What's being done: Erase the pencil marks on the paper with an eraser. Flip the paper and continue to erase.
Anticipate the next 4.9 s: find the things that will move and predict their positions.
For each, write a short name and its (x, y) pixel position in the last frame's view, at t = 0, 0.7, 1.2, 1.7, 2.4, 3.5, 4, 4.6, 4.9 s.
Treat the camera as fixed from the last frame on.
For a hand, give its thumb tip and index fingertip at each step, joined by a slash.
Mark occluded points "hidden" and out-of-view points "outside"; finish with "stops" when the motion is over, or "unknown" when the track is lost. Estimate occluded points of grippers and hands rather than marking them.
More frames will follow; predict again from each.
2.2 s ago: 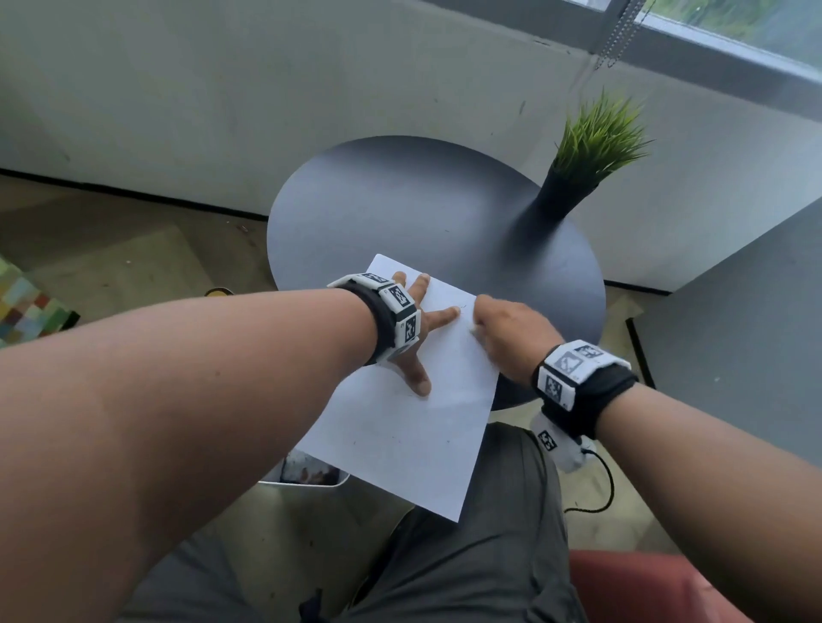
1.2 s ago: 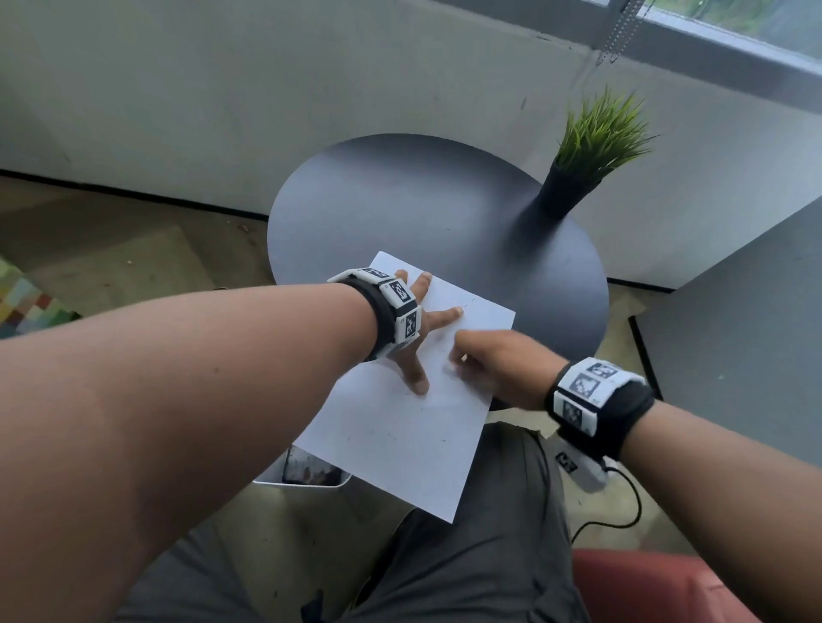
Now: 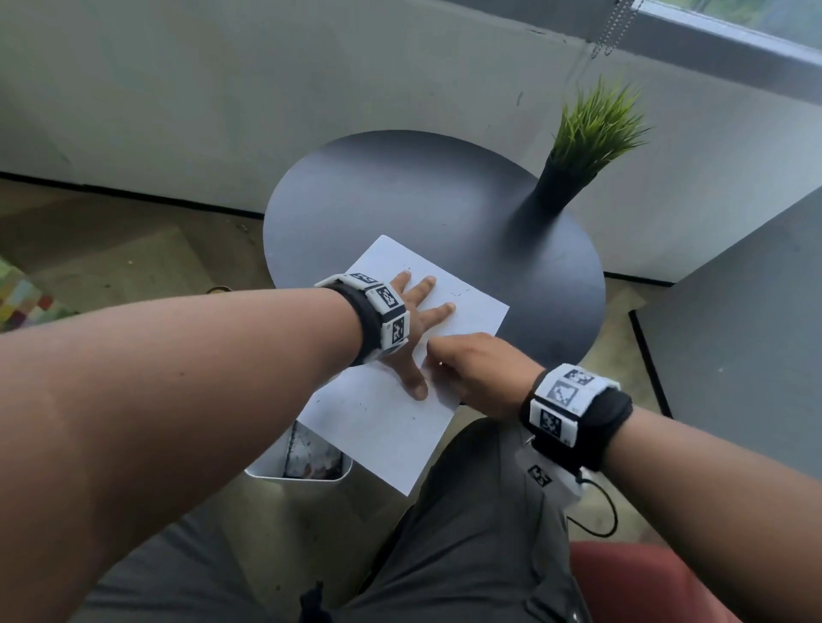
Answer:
white sheet of paper: (398, 360) (398, 358) (400, 358) (380, 364) (396, 260) (389, 295) (377, 328) (381, 333) (386, 341)
small white eraser: hidden hidden (442, 359) (527, 323) (527, 323) (527, 323) (527, 323) (514, 317) (469, 283)
left hand: (420, 397)/(449, 299) (423, 396)/(450, 298) (425, 395)/(449, 299) (345, 334)/(323, 285) (323, 197)/(311, 202) (322, 298)/(303, 304) (303, 324)/(310, 304) (334, 289)/(326, 229) (359, 329)/(353, 261)
right hand: (438, 374)/(438, 375) (443, 374)/(451, 373) (444, 356)/(451, 356) (462, 372)/(463, 355) (484, 285)/(504, 292) (486, 247)/(488, 253) (473, 261)/(467, 263) (516, 322)/(516, 314) (465, 290)/(479, 293)

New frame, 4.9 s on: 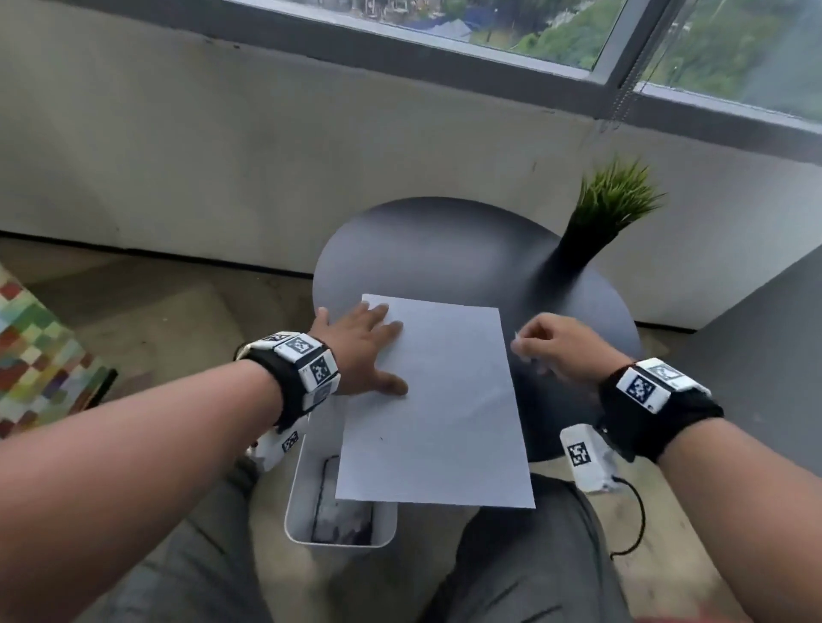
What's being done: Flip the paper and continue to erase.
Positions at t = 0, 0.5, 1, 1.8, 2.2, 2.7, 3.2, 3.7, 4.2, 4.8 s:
white sheet of paper: (433, 398) (437, 418) (446, 418) (443, 417) (422, 410) (427, 378) (416, 370) stops
small white eraser: (518, 342) (506, 313) hidden hidden (502, 352) (521, 337) (514, 348) (508, 358) (502, 367) (503, 372)
left hand: (408, 386)/(397, 319) (416, 398)/(422, 328) (423, 419)/(431, 329) (419, 416)/(431, 326) (397, 396)/(427, 321) (471, 419)/(457, 352) (459, 442)/(474, 344) (458, 442)/(479, 344) (462, 444)/(487, 351) (460, 441)/(478, 341)
right hand: (511, 347)/(524, 349) (502, 315)/(514, 315) (442, 361)/(444, 359) (441, 406)/(441, 402) (499, 352)/(509, 351) (520, 338)/(529, 336) (489, 380)/(490, 376) (486, 415)/(488, 413) (508, 366)/(511, 363) (486, 381)/(485, 378)

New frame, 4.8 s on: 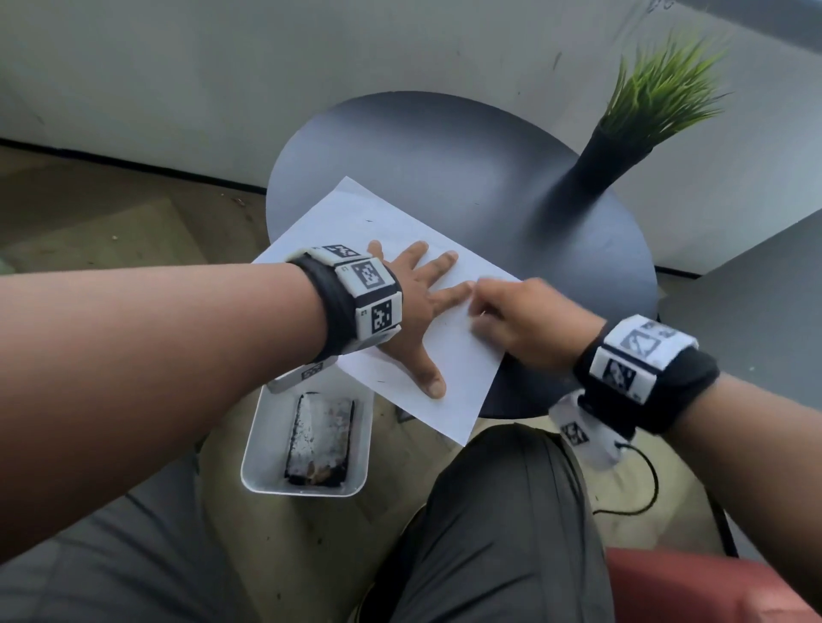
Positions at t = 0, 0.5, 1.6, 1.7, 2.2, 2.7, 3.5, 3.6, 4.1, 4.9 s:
white sheet of paper: (390, 306) (405, 299) (425, 302) (424, 305) (425, 305) (445, 321) (450, 322) (450, 323) (451, 339) (449, 351)
small white eraser: (500, 313) (500, 318) (489, 314) (491, 311) (502, 298) (513, 286) (473, 293) (468, 294) (442, 298) hidden
left hand: (442, 393)/(471, 274) (449, 380)/(471, 276) (416, 377)/(451, 279) (418, 378)/(451, 279) (436, 380)/(453, 279) (393, 374)/(414, 267) (406, 375)/(419, 269) (406, 376)/(419, 268) (393, 358)/(406, 256) (390, 372)/(403, 254)
right hand: (478, 323)/(477, 319) (503, 318)/(509, 316) (490, 311)/(502, 312) (447, 350)/(460, 347) (461, 343)/(466, 340) (514, 281)/(523, 285) (464, 268)/(467, 267) (447, 275)/(449, 273) (445, 292)/(453, 293) (426, 278)/(431, 282)

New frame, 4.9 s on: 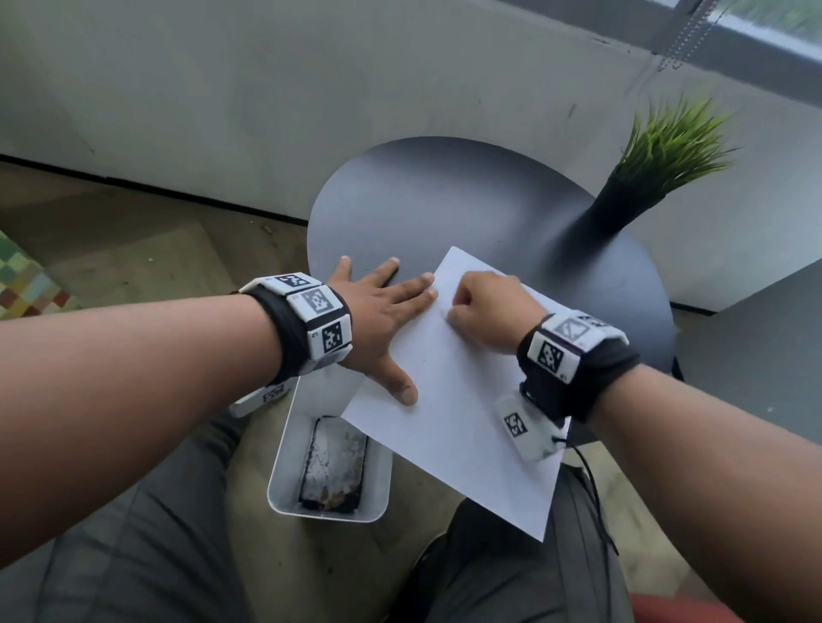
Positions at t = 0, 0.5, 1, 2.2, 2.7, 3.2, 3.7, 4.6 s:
small white eraser: hidden hidden (438, 363) hidden hidden hidden hidden (519, 335)
left hand: (420, 399)/(431, 287) (419, 401)/(432, 288) (418, 404)/(441, 293) (422, 395)/(449, 291) (419, 397)/(459, 295) (421, 399)/(471, 303) (426, 400)/(473, 300) (441, 403)/(473, 303)
right hand: (454, 311)/(458, 315) (440, 318)/(440, 318) (443, 358)/(456, 355) (478, 286)/(482, 287) (473, 322)/(475, 320) (481, 350)/(481, 349) (531, 334)/(537, 335) (515, 332)/(524, 332)

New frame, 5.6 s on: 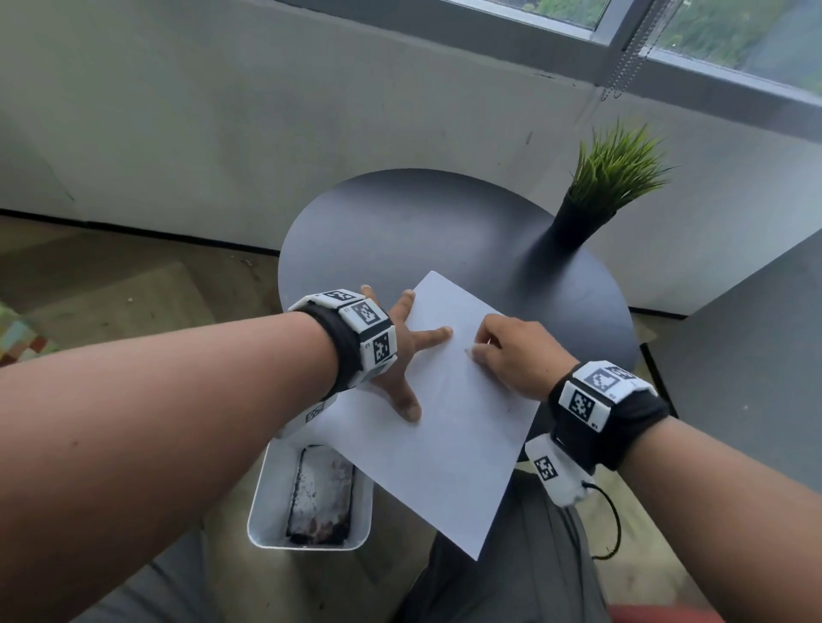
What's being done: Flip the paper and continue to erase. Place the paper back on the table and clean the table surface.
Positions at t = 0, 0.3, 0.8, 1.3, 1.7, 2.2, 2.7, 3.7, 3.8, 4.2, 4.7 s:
white sheet of paper: (443, 401) (440, 401) (440, 401) (439, 402) (443, 401) (446, 402) (451, 405) (454, 405) (448, 403) (399, 437) (427, 349)
small white eraser: (470, 353) hidden hidden hidden hidden (508, 393) (528, 392) (569, 355) (574, 355) (583, 362) hidden
left hand: (420, 419)/(449, 323) (420, 420)/(450, 323) (421, 422)/(452, 321) (418, 420)/(453, 320) (425, 425)/(476, 329) (419, 424)/(473, 328) (449, 446)/(498, 354) (453, 432)/(471, 342) (445, 410)/(443, 336) (333, 380)/(318, 402) (357, 260)/(368, 253)
right hand: (470, 346)/(480, 348) (454, 380)/(453, 378) (478, 328)/(484, 330) (448, 379)/(454, 377) (461, 395)/(467, 392) (510, 393)/(515, 390) (529, 388)/(534, 385) (569, 354)/(571, 350) (568, 353)/(569, 334) (473, 436)/(462, 397) (527, 307)/(543, 314)

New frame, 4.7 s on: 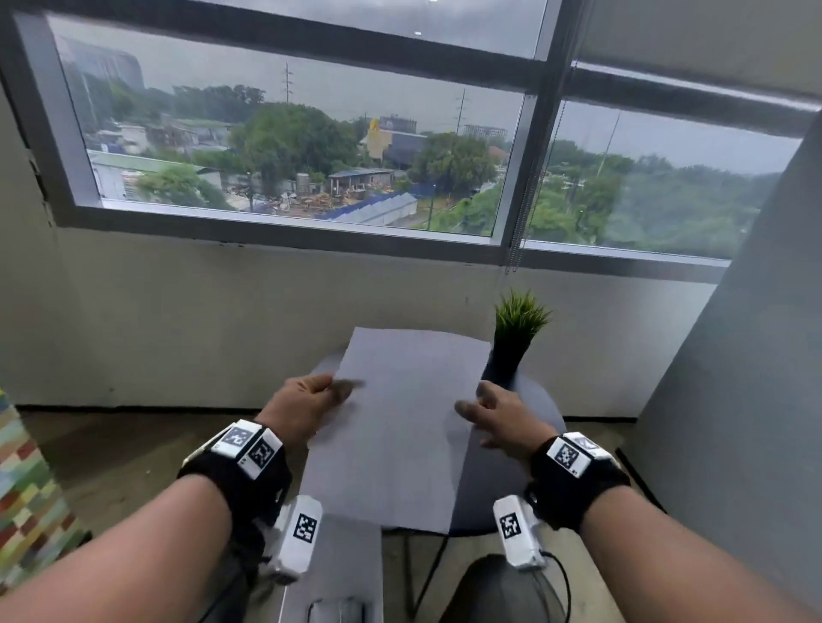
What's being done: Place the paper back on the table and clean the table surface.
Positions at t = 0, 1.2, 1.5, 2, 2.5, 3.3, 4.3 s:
white sheet of paper: (399, 426) (417, 349) (407, 355) (389, 356) (421, 359) stops
small white eraser: hidden hidden hidden (505, 435) hidden hidden (468, 380)
left hand: (359, 388)/(364, 384) (363, 375)/(340, 338) (389, 424)/(406, 369) (361, 382)/(384, 370) (403, 383)/(408, 370) (414, 417)/(401, 408) (415, 455)/(415, 430)
right hand: (456, 403)/(469, 407) (459, 373)/(461, 376) (444, 375)/(446, 376) (507, 449)/(501, 438) (481, 377)/(477, 377) (431, 392)/(439, 388) (436, 471)/(453, 439)

